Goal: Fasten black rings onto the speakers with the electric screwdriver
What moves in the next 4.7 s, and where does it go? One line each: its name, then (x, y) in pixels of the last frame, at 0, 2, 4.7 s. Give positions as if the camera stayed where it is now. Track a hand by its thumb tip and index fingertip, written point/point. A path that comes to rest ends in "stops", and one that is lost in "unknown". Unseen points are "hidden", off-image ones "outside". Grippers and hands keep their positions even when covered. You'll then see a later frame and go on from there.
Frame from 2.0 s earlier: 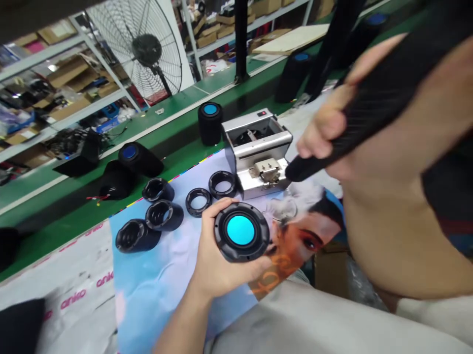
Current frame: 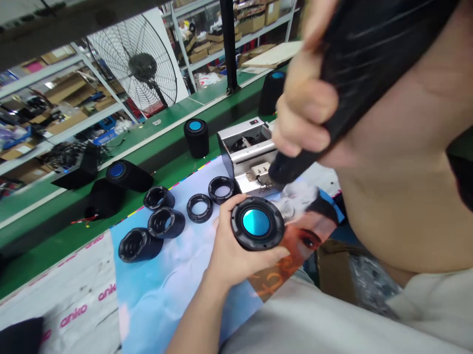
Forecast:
black electric screwdriver: hidden (264, 100) (344, 71)

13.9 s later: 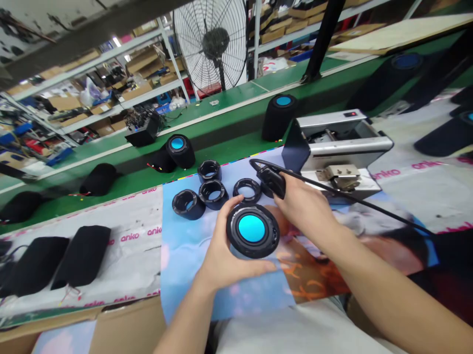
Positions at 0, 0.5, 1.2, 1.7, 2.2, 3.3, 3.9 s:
black electric screwdriver: (272, 181) (310, 226) (317, 207) (312, 215) (364, 205) (327, 217) (310, 233)
black speaker with blue center: (252, 230) (262, 220) (265, 223) (268, 228) (271, 225) (273, 224) (272, 228)
black plastic ring: (272, 184) (260, 220) (263, 224) (266, 228) (292, 210) (270, 223) (266, 228)
left hand: (280, 273)/(239, 197) (305, 271)/(243, 194) (299, 268)/(250, 193) (306, 275)/(260, 204) (308, 268)/(251, 193) (311, 274)/(249, 189) (308, 276)/(252, 196)
right hand: (277, 192)/(275, 181) (291, 238)/(291, 223) (261, 221)/(266, 198) (284, 244)/(271, 205) (294, 227)/(304, 184) (280, 242)/(279, 197) (283, 247)/(270, 205)

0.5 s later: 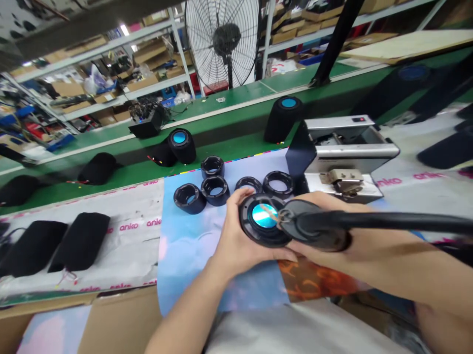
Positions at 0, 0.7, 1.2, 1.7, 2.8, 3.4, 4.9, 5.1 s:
black electric screwdriver: (314, 224) (323, 206) (317, 214) (371, 206) (331, 217) (314, 231) hidden hidden
black speaker with blue center: (264, 217) (267, 220) (270, 225) (273, 223) (274, 221) (274, 225) (314, 214) (314, 215)
black plastic ring: (264, 215) (267, 219) (269, 223) (297, 207) (274, 219) (270, 223) (336, 208) (336, 210)
left hand: (306, 268)/(248, 189) (300, 264)/(255, 189) (306, 271)/(265, 200) (309, 265)/(256, 190) (312, 271)/(254, 185) (308, 272)/(257, 192) (361, 243)/(323, 185) (363, 246)/(322, 186)
right hand: (294, 235)/(294, 221) (266, 216)/(271, 195) (286, 241)/(274, 202) (299, 224)/(310, 183) (282, 238)/(283, 195) (285, 243)/(275, 202) unknown

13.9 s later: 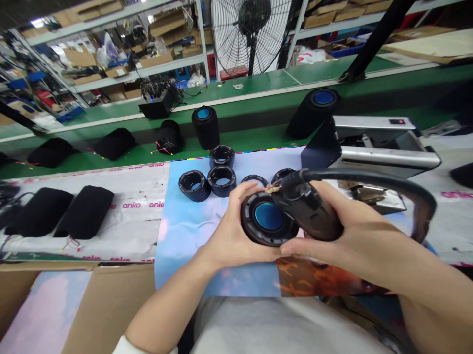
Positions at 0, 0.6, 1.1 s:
black speaker with blue center: (268, 217) (269, 217) (323, 217)
black plastic ring: (268, 215) (271, 216) (311, 217)
left hand: (298, 263)/(256, 183) (306, 265)/(264, 187) (359, 257)/(314, 189)
right hand: (278, 237)/(282, 203) (287, 234)/(279, 196) unknown

